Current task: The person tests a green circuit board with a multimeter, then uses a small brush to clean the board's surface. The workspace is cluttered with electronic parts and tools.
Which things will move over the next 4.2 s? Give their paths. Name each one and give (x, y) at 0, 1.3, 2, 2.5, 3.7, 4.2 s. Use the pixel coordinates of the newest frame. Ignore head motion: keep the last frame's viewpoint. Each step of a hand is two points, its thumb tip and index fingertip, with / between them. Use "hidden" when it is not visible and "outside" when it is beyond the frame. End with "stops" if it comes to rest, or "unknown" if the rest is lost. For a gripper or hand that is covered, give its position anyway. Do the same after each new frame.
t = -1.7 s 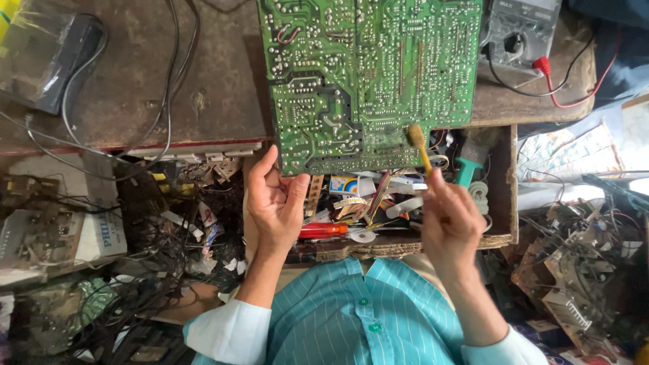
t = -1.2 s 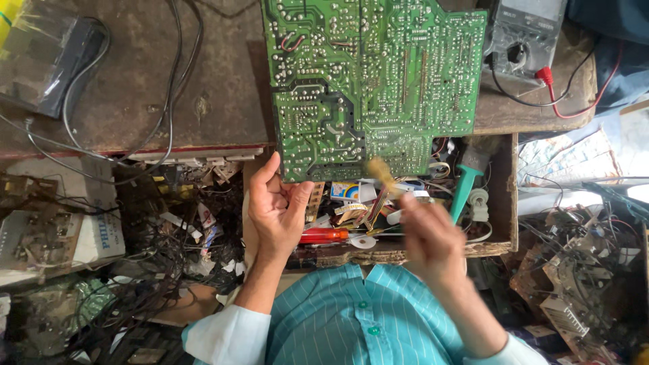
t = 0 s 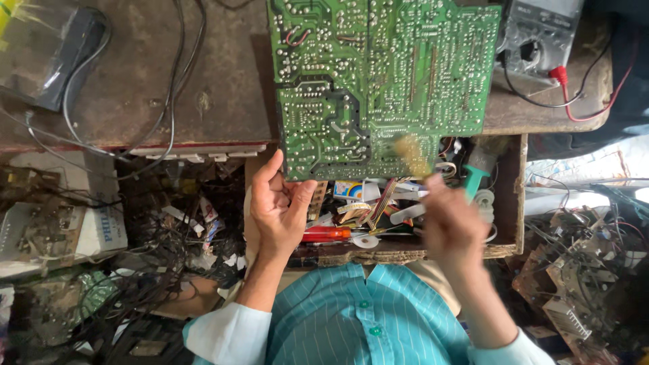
yellow toothbrush: (422, 170) (399, 201) (435, 168) (433, 153) (428, 174) (402, 170)
right hand: (436, 201)/(425, 195) (427, 219)/(417, 213) (445, 211)/(448, 178) (443, 180)/(438, 173) (439, 202)/(442, 190) (423, 195)/(419, 186)

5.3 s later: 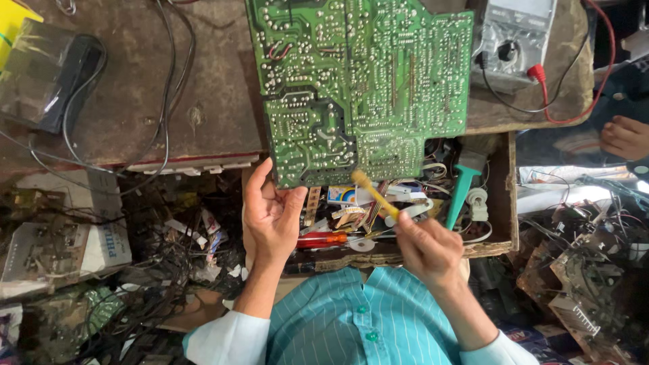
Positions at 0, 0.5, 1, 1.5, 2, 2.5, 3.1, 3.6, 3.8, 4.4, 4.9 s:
yellow toothbrush: (383, 202) (482, 189) (407, 195) (400, 197) (399, 185) (404, 174) (413, 196) (409, 178) (400, 205) (408, 174) (406, 175)
right hand: (397, 227)/(399, 213) (477, 222)/(491, 206) (403, 241)/(410, 217) (380, 234)/(388, 209) (380, 227)/(388, 203) (390, 229)/(398, 207) (396, 230)/(405, 209) (394, 227)/(402, 205) (386, 238)/(394, 212) (395, 225)/(402, 202) (396, 219)/(404, 194)

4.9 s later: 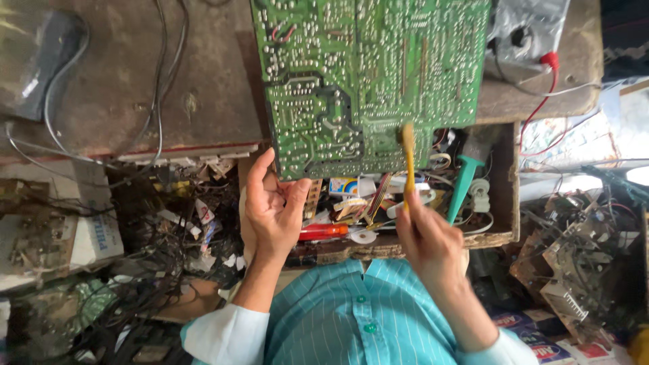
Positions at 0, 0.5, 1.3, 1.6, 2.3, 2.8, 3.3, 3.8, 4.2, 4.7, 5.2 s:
yellow toothbrush: (410, 167) (571, 186) (409, 195) stops
green circuit board: (365, 73) (362, 62) (366, 67) (361, 72) (361, 62) (359, 60) (331, 59) (329, 60) (330, 61) (328, 65) (327, 68)
red multimeter probe with lead: (525, 127) (525, 127) (525, 127) (525, 127) (525, 127) (525, 127) (525, 127) outside (538, 110) (542, 116) (536, 151)
left hand: (304, 181)/(272, 150) (307, 179)/(275, 147) (309, 180)/(272, 149) (306, 182)/(270, 150) (309, 179)/(272, 144) (293, 169)/(265, 139) (290, 160)/(261, 136) (287, 165)/(261, 136) (289, 171)/(268, 143) (282, 174)/(265, 147) (280, 172)/(267, 149)
right hand: (402, 212)/(411, 187) (536, 212)/(566, 193) (549, 213)/(516, 227) (510, 196)/(506, 222) (507, 187)/(507, 200) (543, 182)/(542, 190) outside (621, 140)/(623, 131) (556, 159)/(644, 133) (560, 127)/(571, 115) (554, 155)/(558, 151)

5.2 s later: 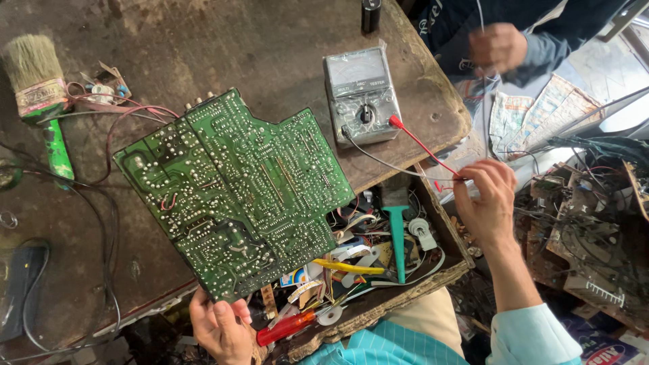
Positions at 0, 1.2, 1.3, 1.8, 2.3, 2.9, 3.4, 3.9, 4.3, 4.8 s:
green circuit board: (235, 196) (247, 192) (247, 192) (248, 193) (249, 193) (249, 194) (251, 195) stops
red multimeter probe with lead: (454, 173) (469, 320) (470, 320) (608, 163) (512, 30) (447, 45) (407, 3) (408, 4) (403, 3) (400, 3)
right hand: (460, 179)/(461, 175) (453, 335)/(454, 326) (462, 329)/(464, 323) (573, 185)/(567, 178) (486, 60)/(492, 51) outside (395, 4)/outside (397, 4)/outside (392, 2)/outside (392, 3)/outside

